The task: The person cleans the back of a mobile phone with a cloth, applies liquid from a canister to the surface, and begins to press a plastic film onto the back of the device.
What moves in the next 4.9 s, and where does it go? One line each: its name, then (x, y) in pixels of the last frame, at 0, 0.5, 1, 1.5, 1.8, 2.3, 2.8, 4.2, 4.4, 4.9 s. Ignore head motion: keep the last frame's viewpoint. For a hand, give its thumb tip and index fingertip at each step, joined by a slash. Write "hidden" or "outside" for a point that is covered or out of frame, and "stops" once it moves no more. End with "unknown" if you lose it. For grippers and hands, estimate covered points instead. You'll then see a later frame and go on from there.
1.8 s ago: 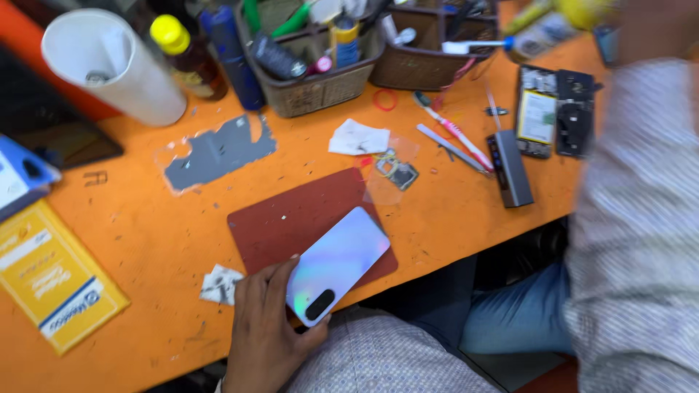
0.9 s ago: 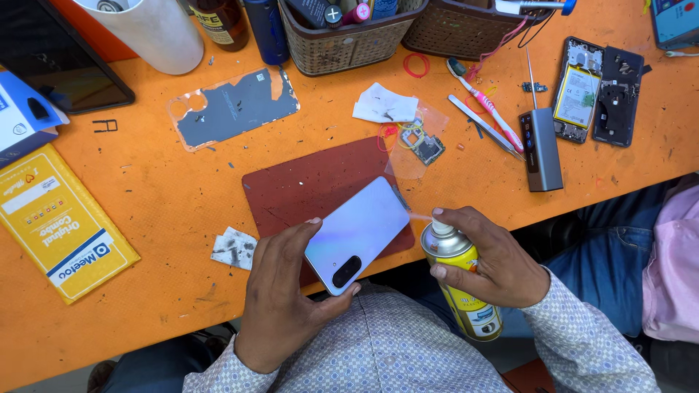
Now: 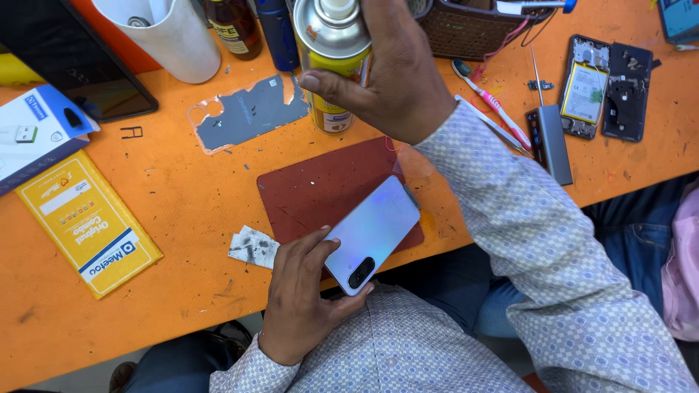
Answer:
iridescent light blue smartphone: (370, 235) (366, 230) (365, 228) (367, 226) (367, 226) (369, 225) (382, 213) (394, 207) (393, 207) (387, 215)
thin metal pry blade: (413, 196) (412, 194) (411, 193) (410, 189) (410, 188) (409, 187) (407, 186) (417, 200) (415, 204) (400, 212)
left hand: (368, 291)/(331, 239) (352, 284)/(322, 233) (353, 286)/(322, 228) (354, 287)/(321, 228) (354, 286)/(321, 228) (362, 283)/(326, 218) (401, 245)/(374, 179) (419, 223)/(388, 196) (420, 231)/(381, 198) (420, 241)/(361, 200)
right hand: (320, 79)/outside (422, 203)/(420, 194) (417, 203)/(419, 193) (419, 198)/(419, 189) (420, 197)/(418, 191) (418, 199)/(418, 190) (418, 195)/(414, 190) (442, 212)/(431, 192) (440, 214)/(427, 195) (429, 225)/(411, 203)

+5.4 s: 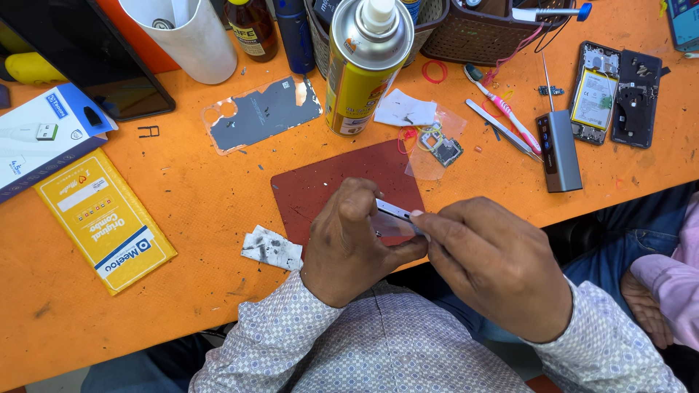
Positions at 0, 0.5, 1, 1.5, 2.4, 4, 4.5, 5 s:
iridescent light blue smartphone: (394, 221) (376, 239) (374, 231) (371, 225) (387, 223) (350, 176) (385, 228) (397, 226)
clear plastic film: (435, 146) (435, 146) (445, 134) (432, 190) (462, 286) hidden (458, 260) (460, 241)
thin metal pry blade: (416, 222) (462, 173) (464, 178) stops
left hand: (428, 243)/(376, 200) (408, 254)/(354, 216) (412, 239)/(336, 221) (411, 236)/(338, 205) (433, 239)/(365, 201) (169, 242)/(150, 242) (377, 239)/(362, 211) (390, 234)/(374, 211)
right hand: (433, 240)/(424, 217) (460, 172)/(467, 153) (447, 152)/(463, 125) (431, 192)/(433, 181) (423, 234)/(426, 212) (302, 197)/(302, 183) (395, 234)/(406, 227) (401, 237)/(408, 227)

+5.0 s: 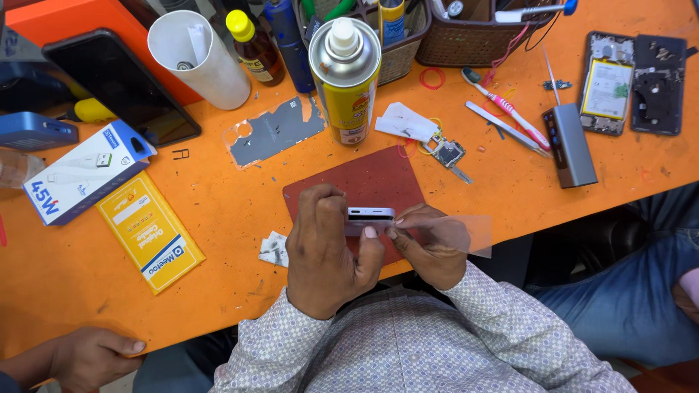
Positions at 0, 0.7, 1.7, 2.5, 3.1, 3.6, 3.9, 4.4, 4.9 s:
iridescent light blue smartphone: (369, 219) (368, 222) (317, 217) (310, 205) (315, 209) (322, 212) (327, 217) (365, 242) (349, 238)
clear plastic film: (450, 234) (439, 243) (397, 276) (395, 270) (395, 273) (403, 267) (388, 264) (478, 307) (329, 271)
left hand: (365, 228)/(345, 207) (379, 226)/(343, 211) (322, 211)/(293, 208) (329, 195)/(294, 197) (331, 198)/(297, 204) (337, 201)/(302, 207) (344, 207)/(310, 212) (400, 238)/(343, 237) (397, 254)/(352, 223)
right hand: (393, 233)/(399, 223) (390, 240)/(394, 231) (359, 237)/(366, 231) (368, 232)/(367, 226) (381, 232)/(375, 228) (385, 239)/(385, 230) (389, 253)/(388, 238) (425, 256)/(428, 243) (373, 258)/(370, 236)

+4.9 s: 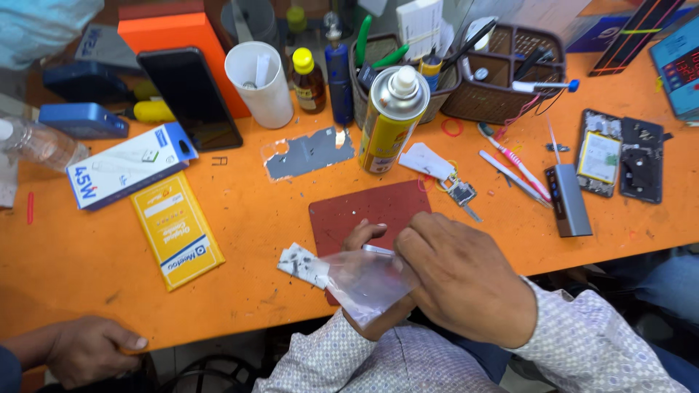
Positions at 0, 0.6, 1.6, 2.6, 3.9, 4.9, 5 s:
iridescent light blue smartphone: (378, 260) (429, 246) (395, 314) (407, 317) stops
clear plastic film: (366, 284) (477, 177) (429, 265) (454, 254) (458, 240) (448, 230) (448, 232)
left hand: (420, 281)/(384, 245) (406, 245)/(388, 214) (335, 264)/(388, 250) (357, 260)/(415, 255) (365, 259)/(424, 256) stops
right hand: (407, 277)/(409, 255) (463, 211)/(456, 213) (431, 301)/(421, 302) (436, 293)/(430, 291) (439, 281)/(432, 281) (440, 270)/(431, 274) (448, 268)/(433, 272)

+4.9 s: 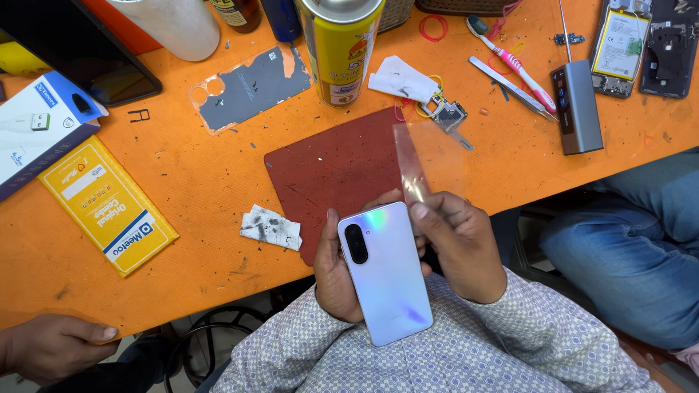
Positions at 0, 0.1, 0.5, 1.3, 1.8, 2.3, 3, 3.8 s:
iridescent light blue smartphone: (384, 273) (384, 272) (371, 274) (299, 274) (316, 274) (328, 278) (367, 272) (381, 274)
yellow spray can: (342, 47) (342, 47) (342, 47) (452, 160) (438, 232) (321, 30) (331, 50) (331, 50)
clear plastic film: (428, 164) (428, 166) (409, 177) (301, 163) (325, 161) (335, 182) (407, 167) (422, 163)
left hand: (328, 209)/(400, 195) (326, 209)/(398, 196) (305, 211)/(379, 194) (213, 242)/(282, 190) (232, 236)/(314, 184) (250, 233)/(319, 194) (305, 213)/(381, 197) (328, 211)/(402, 215)
right hand: (419, 213)/(410, 217) (429, 210)/(413, 216) (479, 159)/(498, 129) (400, 190)/(426, 87) (409, 252)/(399, 177) (291, 49)/outside (401, 218)/(402, 214) (408, 210)/(402, 205)

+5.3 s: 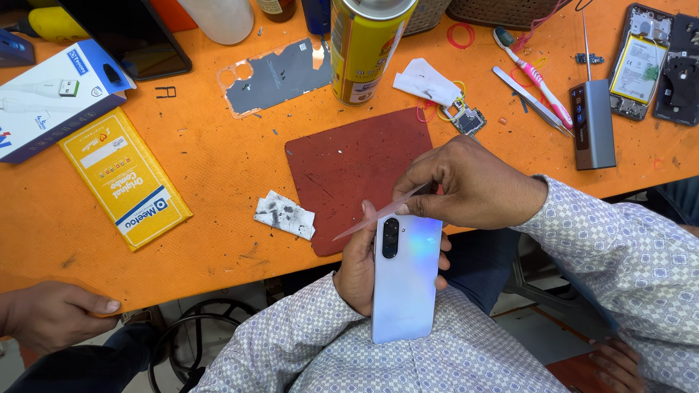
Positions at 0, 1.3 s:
clear plastic film: (377, 216) (399, 232)
left hand: (357, 202)/(433, 223) (386, 207)/(450, 227)
right hand: (401, 213)/(400, 200) (417, 212)/(398, 210)

